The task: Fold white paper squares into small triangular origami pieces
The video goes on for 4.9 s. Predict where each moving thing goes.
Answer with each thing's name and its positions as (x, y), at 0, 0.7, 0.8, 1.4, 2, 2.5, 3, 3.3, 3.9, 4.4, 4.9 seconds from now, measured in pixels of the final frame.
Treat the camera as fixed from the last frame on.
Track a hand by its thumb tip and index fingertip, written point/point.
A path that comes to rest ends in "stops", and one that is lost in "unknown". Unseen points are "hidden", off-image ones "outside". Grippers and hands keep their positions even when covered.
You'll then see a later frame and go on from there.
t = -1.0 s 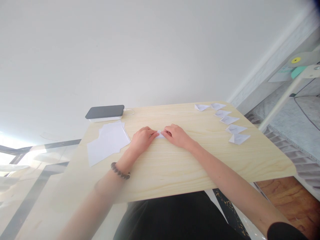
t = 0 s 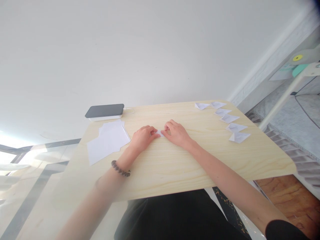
right hand: (164, 131)/(166, 131) (165, 132)/(164, 131) (165, 134)/(163, 132) stops

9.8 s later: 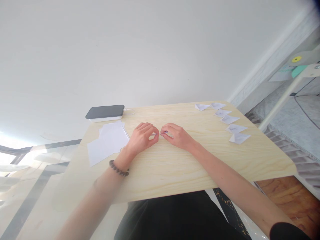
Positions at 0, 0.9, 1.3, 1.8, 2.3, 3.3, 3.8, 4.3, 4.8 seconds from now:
left hand: (156, 135)/(158, 135) (156, 134)/(157, 134) (155, 134)/(157, 134) (155, 134)/(157, 134) (157, 134)/(158, 131) (160, 136)/(157, 133) (158, 132)/(159, 135) (158, 132)/(160, 131) (156, 127)/(161, 132)

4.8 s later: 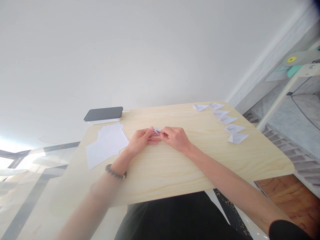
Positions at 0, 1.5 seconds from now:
left hand: (154, 128)/(160, 133) (154, 135)/(149, 138)

